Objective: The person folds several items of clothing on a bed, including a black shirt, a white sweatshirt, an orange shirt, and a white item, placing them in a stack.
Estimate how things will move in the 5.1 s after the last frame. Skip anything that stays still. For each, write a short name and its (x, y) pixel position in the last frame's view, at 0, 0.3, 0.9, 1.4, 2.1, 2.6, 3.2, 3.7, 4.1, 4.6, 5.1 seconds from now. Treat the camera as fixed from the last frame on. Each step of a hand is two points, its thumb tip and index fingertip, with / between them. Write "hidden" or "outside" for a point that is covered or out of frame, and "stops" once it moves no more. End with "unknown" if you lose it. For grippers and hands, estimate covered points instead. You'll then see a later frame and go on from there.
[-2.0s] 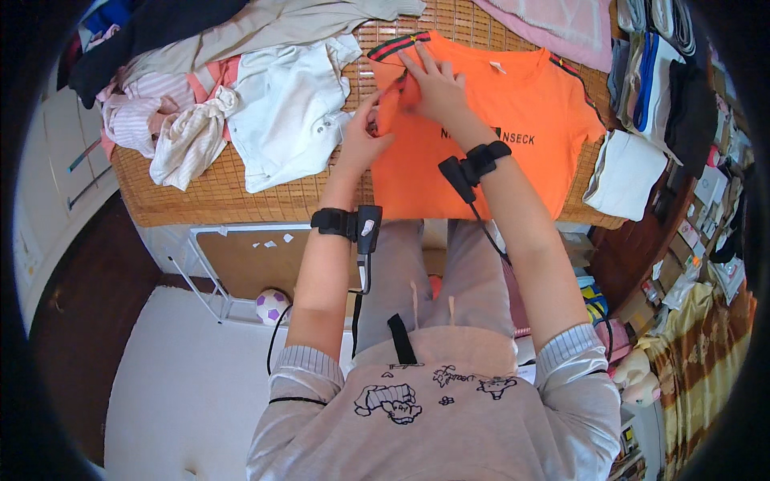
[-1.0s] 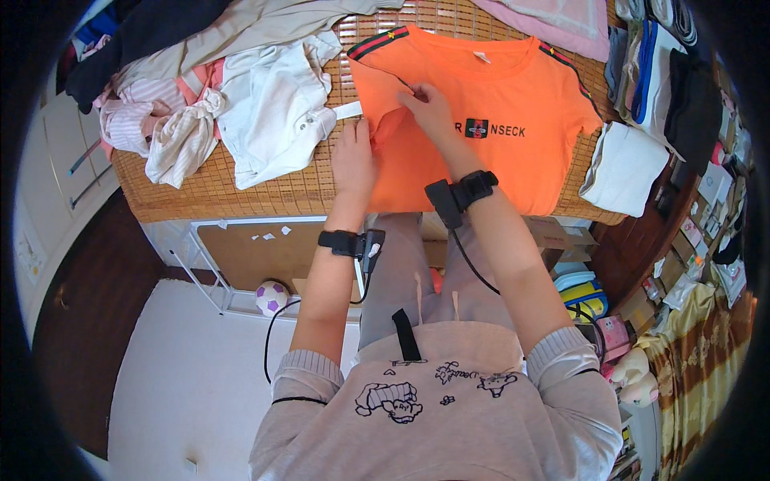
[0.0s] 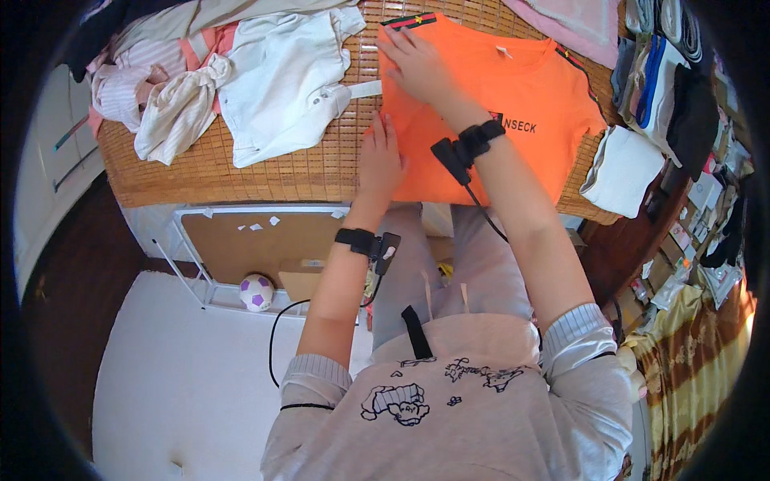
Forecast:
orange T-shirt: (491, 117) (485, 115) (474, 119) (467, 116) (465, 115) (468, 116) (475, 119) (469, 118) (469, 119) (456, 117) (457, 119)
left hand: (403, 155)/(385, 117) (395, 164)/(378, 128) (390, 161)/(368, 126) (398, 152)/(372, 117) (503, 159)/(509, 124) (505, 152)/(507, 119) (547, 94)/(552, 66) (527, 94)/(541, 78) (527, 94)/(528, 71) (429, 98)/(416, 77) (423, 108)/(414, 98)
right hand: (390, 65)/(377, 44) (385, 64)/(378, 35) (473, 66)/(487, 41) (584, 121)/(603, 120) (597, 108)/(591, 105) (583, 115)/(589, 103) (557, 141)/(566, 117) (549, 154)/(549, 149) (548, 169)/(549, 153) (536, 161)/(540, 145) (513, 192)/(516, 183)

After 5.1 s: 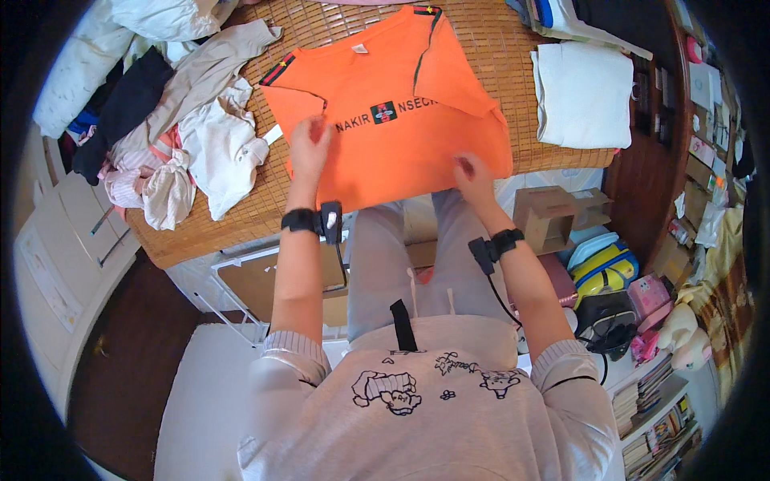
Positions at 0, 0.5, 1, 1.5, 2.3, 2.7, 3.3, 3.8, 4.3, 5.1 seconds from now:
orange T-shirt: (385, 118) (385, 118) (389, 126) (401, 139) (411, 174) (418, 169) (403, 141) (388, 122) (402, 115) (441, 105)
left hand: (329, 126)/(320, 121) (326, 234)/(330, 231) (341, 210)/(339, 210) (361, 225)/(368, 226) (349, 260)/(354, 260) (344, 252)/(317, 244) (269, 170)/(275, 160) (293, 113)/(286, 101) (380, 82)/(369, 62) (422, 45)/(423, 51)
right hand: (456, 168)/(456, 157) (493, 184)/(511, 176) (489, 184)/(492, 178) (478, 203)/(476, 199) (512, 225)/(509, 223) (526, 200)/(530, 193) (536, 85)/(529, 81) (489, 107)/(478, 98) (432, 179)/(429, 184) (513, 171)/(501, 146)

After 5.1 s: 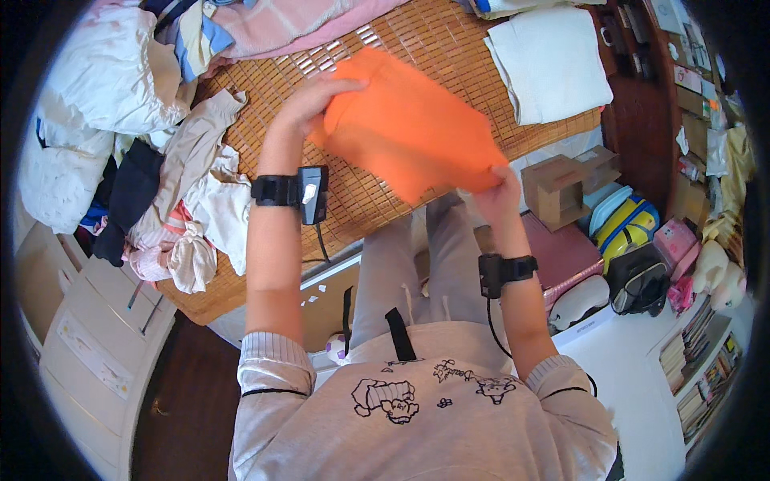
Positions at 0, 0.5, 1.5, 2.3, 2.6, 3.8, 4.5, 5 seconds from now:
orange T-shirt: (407, 126) (392, 131) (395, 167) (392, 163) (387, 171) (587, 116) (563, 66) (562, 66)
left hand: (366, 80)/(372, 82) (329, 189)/(331, 186) (348, 184)/(343, 166) (346, 187)/(332, 177) (342, 204)/(325, 202) (519, 160)/(498, 115) (526, 114)/(510, 90) (521, 119)/(502, 90)
right hand: (494, 167)/(478, 146) (465, 177)/(461, 171) (452, 149)/(453, 140) (449, 172)/(453, 166) (434, 199)/(445, 192) (634, 109)/(624, 94) (606, 96)/(600, 92) (566, 62)/(576, 32)

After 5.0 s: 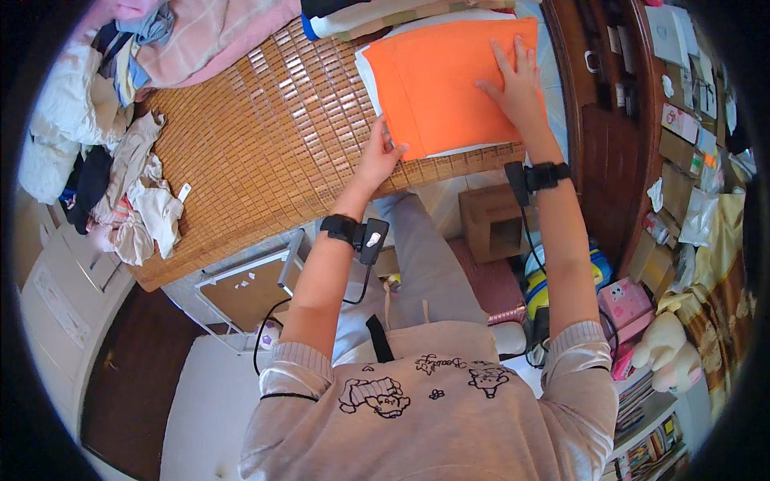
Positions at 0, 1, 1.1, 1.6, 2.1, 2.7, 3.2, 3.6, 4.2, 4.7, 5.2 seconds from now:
orange T-shirt: (450, 87) (474, 79) stops
white shorts with tag: (156, 210) (156, 210) (156, 210) (156, 210) (161, 206) (139, 262) (174, 303) (159, 315) (170, 349) (176, 419) (188, 457)
left hand: (406, 149)/(390, 114) (254, 201)/(255, 196) (242, 207)/(243, 203) (174, 241)/(192, 229) (187, 228)/(188, 221) (168, 272)/(148, 241) (194, 308)/(154, 267) (175, 302)/(129, 288) (145, 332)/(139, 318) (155, 419)/(156, 427) (194, 465)/(192, 474)
right hand: (480, 81)/(495, 42) (516, 211)/(517, 213) (498, 219)/(498, 221) (428, 229)/(429, 227) (390, 230)/(392, 227) (192, 287)/(187, 265) (173, 273)/(172, 256) (144, 324)/(130, 312) (128, 409)/(96, 381) (204, 442)/(174, 423) (189, 438)/(161, 443)

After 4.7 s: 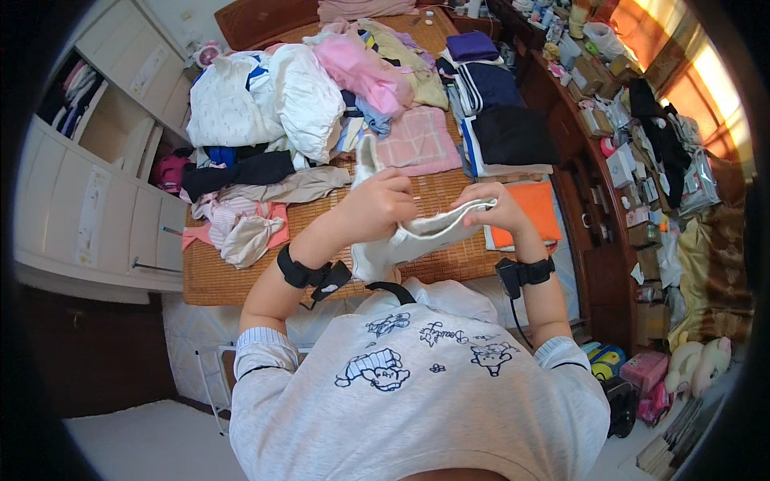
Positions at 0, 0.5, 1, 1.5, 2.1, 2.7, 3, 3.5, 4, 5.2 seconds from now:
white shorts with tag: (411, 234) (446, 224) (429, 189) (419, 190) (393, 187) (396, 253) (394, 238) (393, 241) (395, 246) (529, 201)
left hand: (394, 222)/(399, 220) (426, 247)/(428, 242) (411, 224)/(411, 176) (400, 175)/(401, 162) (376, 219)/(384, 204) (386, 294)/(390, 282) (376, 248)/(371, 244) (388, 269)/(370, 246) (381, 270)/(358, 267) (509, 230)/(490, 215)
right hand: (463, 225)/(454, 206) (460, 213)/(458, 192) (442, 174)/(444, 163) (447, 180)/(440, 157) (425, 218)/(419, 209) (431, 283)/(427, 273) (419, 237)/(424, 231) (415, 258)/(432, 248) (415, 263)/(437, 259) (548, 220)/(553, 209)

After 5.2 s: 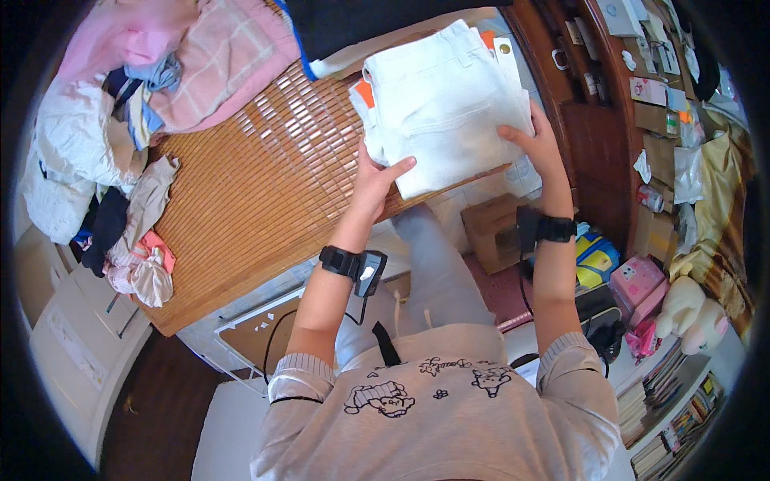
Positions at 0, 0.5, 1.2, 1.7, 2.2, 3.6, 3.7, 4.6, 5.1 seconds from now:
cream pants: (150, 280) (150, 280) (150, 280) (150, 280) (150, 280) (151, 286) (148, 285) (155, 327) (124, 349)
left hand: (415, 164)/(378, 128) (416, 143)/(379, 116) (347, 171)/(308, 160) (286, 283)/(289, 286) (239, 273)/(251, 272) (143, 260)/(148, 262) (142, 260)/(147, 261) (118, 330)/(122, 329) (152, 329)/(142, 310)
right hand: (498, 129)/(506, 96) (489, 109)/(497, 94) (495, 115)/(502, 99) (504, 170)/(498, 167) (460, 179)/(463, 187) (371, 202)/(375, 198) (365, 201)/(370, 196) (178, 283)/(173, 264) (65, 308)/(67, 290)

